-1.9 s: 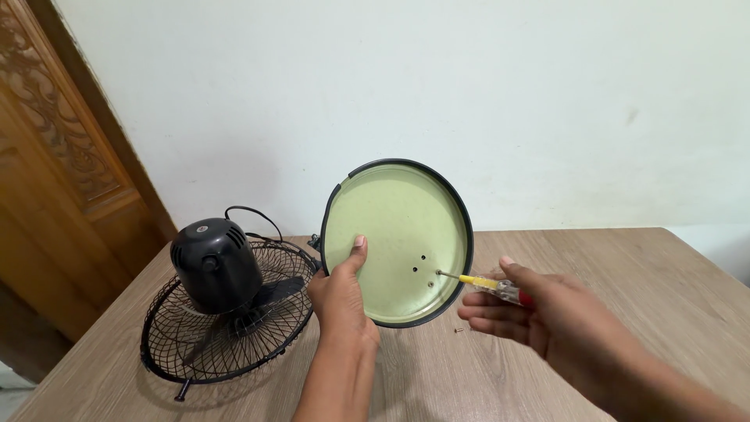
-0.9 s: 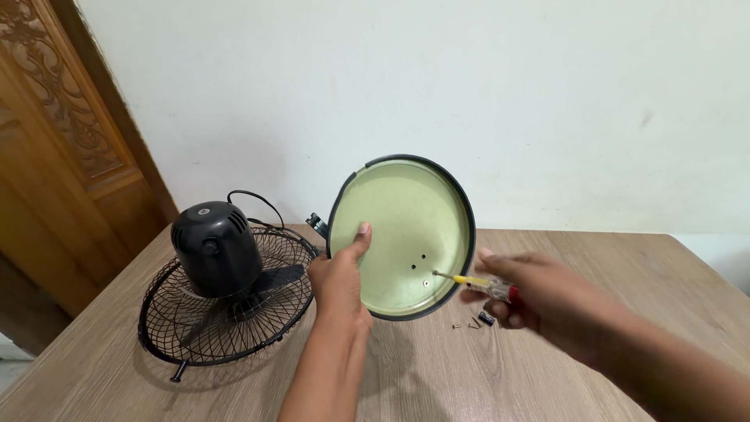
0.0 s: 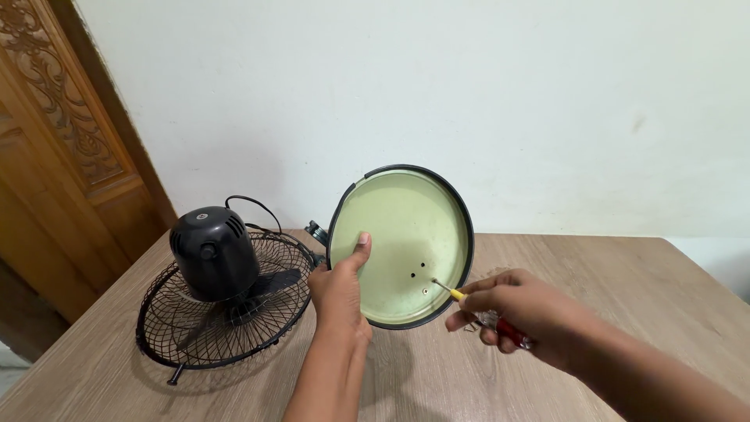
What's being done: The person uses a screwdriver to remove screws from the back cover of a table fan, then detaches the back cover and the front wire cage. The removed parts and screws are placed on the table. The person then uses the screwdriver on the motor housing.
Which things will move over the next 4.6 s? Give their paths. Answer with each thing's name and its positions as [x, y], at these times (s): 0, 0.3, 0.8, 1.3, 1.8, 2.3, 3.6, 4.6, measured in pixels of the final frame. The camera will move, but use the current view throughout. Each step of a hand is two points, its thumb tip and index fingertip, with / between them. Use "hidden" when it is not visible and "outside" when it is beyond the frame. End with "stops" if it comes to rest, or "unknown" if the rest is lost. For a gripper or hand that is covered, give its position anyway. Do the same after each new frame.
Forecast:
round green fan base with black rim: [401, 246] [401, 249] [400, 247] [397, 246] [387, 237] [401, 243] [382, 217] [388, 222]
yellow and red screwdriver: [480, 312] [471, 300] [461, 294] [475, 302] [453, 283] [488, 233] [462, 278] [429, 262]
small metal screw: [434, 280] [431, 285] [432, 282] [427, 281] [419, 274] [436, 282] [421, 252] [420, 260]
small metal screw: [424, 291] [421, 295] [421, 292] [418, 290] [410, 284] [424, 292] [412, 262] [411, 269]
left hand: [367, 236]/[363, 246] [371, 239]/[366, 245] [367, 238]/[364, 243] [366, 236]/[362, 242] [356, 226]/[354, 234] [352, 228]/[365, 234] [388, 257]/[382, 251] [385, 262]/[383, 257]
right hand: [471, 303]/[462, 300] [475, 306]/[461, 291] [480, 312]/[461, 289] [478, 299]/[473, 297] [487, 295]/[464, 275] [469, 242]/[473, 257] [454, 283]/[455, 267] [474, 276]/[465, 285]

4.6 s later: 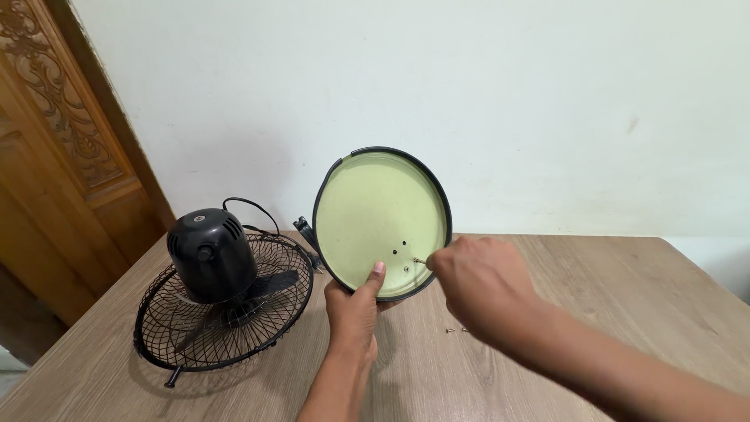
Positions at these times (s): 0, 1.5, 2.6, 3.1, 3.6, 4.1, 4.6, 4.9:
round green fan base with black rim: [382, 223] [378, 220] [368, 213] [377, 218] [395, 220] [395, 217] stops
yellow and red screwdriver: [423, 261] [418, 264] [449, 286] [442, 277] [467, 284] [421, 273] [461, 294] [438, 280]
curved black fan stand bracket: [306, 232] [303, 231] hidden [303, 224] [314, 215] [312, 214] [312, 202] [313, 210]
small metal screw: [415, 260] [408, 260] [399, 256] [403, 264] [411, 270] [410, 267] stops
small metal screw: [405, 270] [399, 270] [387, 263] [391, 270] [398, 275] stops
left hand: [380, 263]/[377, 258] [373, 258]/[372, 256] [359, 249]/[361, 248] [365, 255]/[366, 253] [376, 259]/[374, 257] [376, 255]/[375, 255] stops
right hand: [468, 275]/[459, 284] [449, 284]/[432, 267] [448, 271]/[432, 274] [449, 287]/[433, 273] [451, 269]/[436, 283] [439, 292]/[427, 272] [436, 273]/[421, 284] [440, 290]/[436, 278]

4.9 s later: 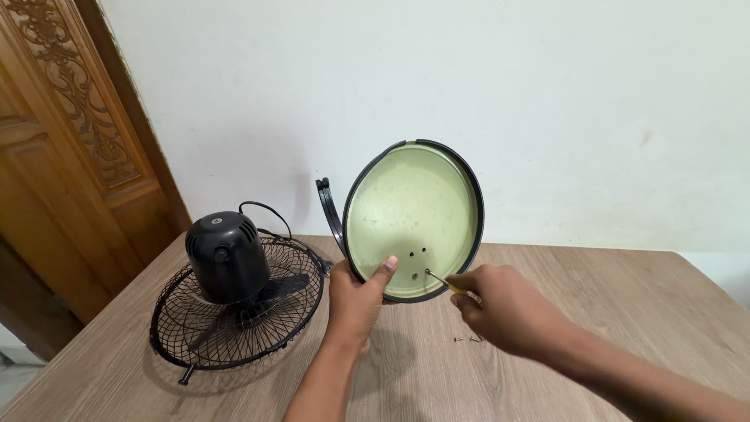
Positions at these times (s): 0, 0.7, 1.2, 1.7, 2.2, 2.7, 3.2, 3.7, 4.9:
round green fan base with black rim: [412, 220] [411, 216] [402, 209] [403, 216] [407, 217] [408, 214] [418, 213] [401, 208] [401, 203]
yellow and red screwdriver: [454, 288] [463, 287] [476, 291] [437, 272] [452, 276] [468, 249] [447, 244] [458, 266] [480, 290]
small metal screw: [428, 271] [423, 267] [419, 259] [419, 266] [420, 266] [423, 264] [423, 260] stops
small metal screw: [414, 277] [410, 273] [406, 264] [406, 270] [407, 272] [410, 270] [421, 270] [410, 263] [410, 261]
left hand: [396, 258]/[391, 257] [393, 251]/[389, 253] [385, 247]/[382, 245] [386, 252]/[385, 250] [389, 252]/[386, 250] [391, 251]/[386, 249] [400, 250]/[398, 250] [387, 247]/[385, 246] [387, 244]/[384, 246]
right hand: [455, 298]/[450, 286] [465, 294]/[448, 274] [467, 276]/[456, 284] [475, 290]/[456, 280] [464, 275]/[457, 277] [468, 256]/[465, 243] [428, 260]/[445, 282] [439, 239]/[440, 267] [449, 274]/[453, 289]

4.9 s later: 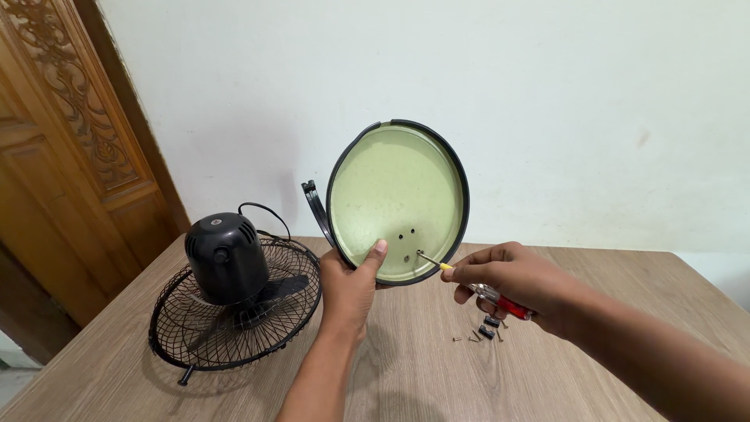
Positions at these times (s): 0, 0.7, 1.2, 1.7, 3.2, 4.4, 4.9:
round green fan base with black rim: [397, 202] [400, 200] [401, 205] [409, 213] [392, 211] [385, 203] [388, 197]
yellow and red screwdriver: [476, 287] [482, 282] [475, 279] [434, 265] [449, 276] [449, 263] [451, 257]
right hand: [445, 272]/[449, 287] [456, 268]/[453, 282] [451, 277]/[464, 289] [474, 278]/[468, 272] [458, 280]/[442, 266] [467, 271]/[460, 263] [458, 256]/[460, 255]

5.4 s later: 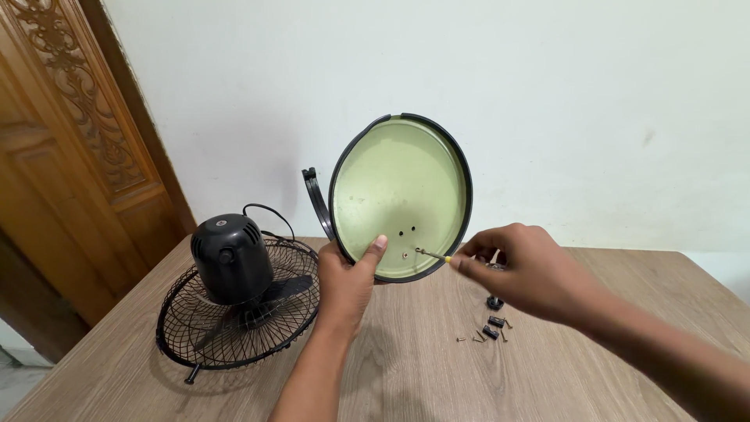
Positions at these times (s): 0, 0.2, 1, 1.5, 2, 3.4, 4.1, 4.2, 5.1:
round green fan base with black rim: [401, 198] [399, 197] [402, 197] [403, 198] [400, 199] [433, 285] [426, 261] [422, 259] [400, 234]
yellow and red screwdriver: [449, 259] [452, 263] [467, 265] [466, 265] [475, 261] [500, 327] [507, 350] [510, 336] [455, 309]
curved black fan stand bracket: [319, 206] [316, 205] [320, 205] [321, 207] [319, 210] [328, 268] [333, 264] [332, 263] [327, 251]
small metal screw: [418, 250] [418, 249] [420, 251] [420, 253] [421, 251] hidden hidden [484, 359] [484, 359]
small metal screw: [404, 256] [403, 255] [405, 255] [406, 257] [406, 256] [415, 331] [419, 315] [417, 314] [411, 286]
left hand: [381, 238]/[380, 236] [382, 237]/[381, 236] [383, 237]/[381, 237] [386, 239]/[384, 238] [384, 239]/[381, 237] [408, 312]/[399, 307] [404, 295]/[397, 294] [403, 293]/[396, 293] [388, 271]/[382, 268]
right hand: [455, 264]/[466, 264] [457, 266]/[466, 277] [457, 268]/[452, 255] [457, 273]/[470, 262] [460, 273]/[474, 261] [478, 337]/[482, 334] [488, 356]/[501, 365] [496, 338]/[507, 344] [444, 316]/[442, 299]

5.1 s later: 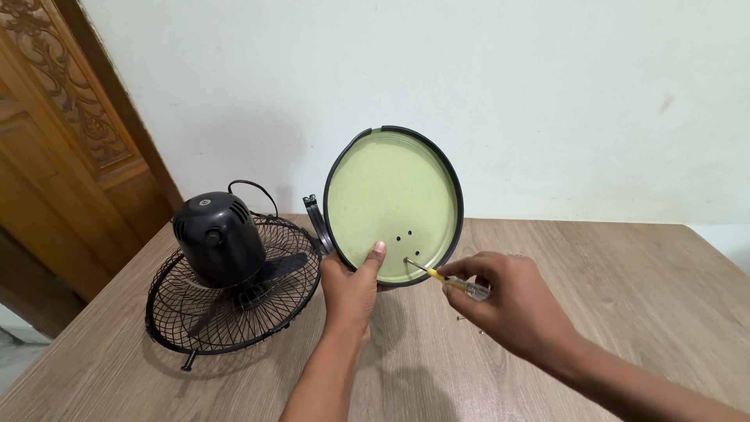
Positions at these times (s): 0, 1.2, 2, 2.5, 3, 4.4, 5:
round green fan base with black rim: [394, 206] [398, 210] [394, 213] [395, 215] [428, 280] [441, 321] [450, 302]
yellow and red screwdriver: [451, 281] [420, 266] [429, 267] [441, 269] [424, 316] [439, 308] [431, 280]
curved black fan stand bracket: [319, 226] [316, 227] [314, 228] [312, 226] [312, 249] [345, 299] [335, 257]
small metal screw: [407, 259] [406, 263] [401, 265] [401, 267] [397, 314] [412, 302] [413, 272]
left hand: [383, 245]/[376, 241] [384, 246]/[382, 243] [382, 246]/[381, 245] [381, 247]/[381, 246] [403, 285]/[393, 280] [394, 285]/[416, 294] [401, 258]/[420, 267]
right hand: [440, 289]/[438, 271] [483, 282]/[438, 270] [448, 275]/[441, 266] [444, 280]/[433, 258] [435, 317]/[435, 321] [449, 313]/[446, 317] [460, 303]/[439, 282]

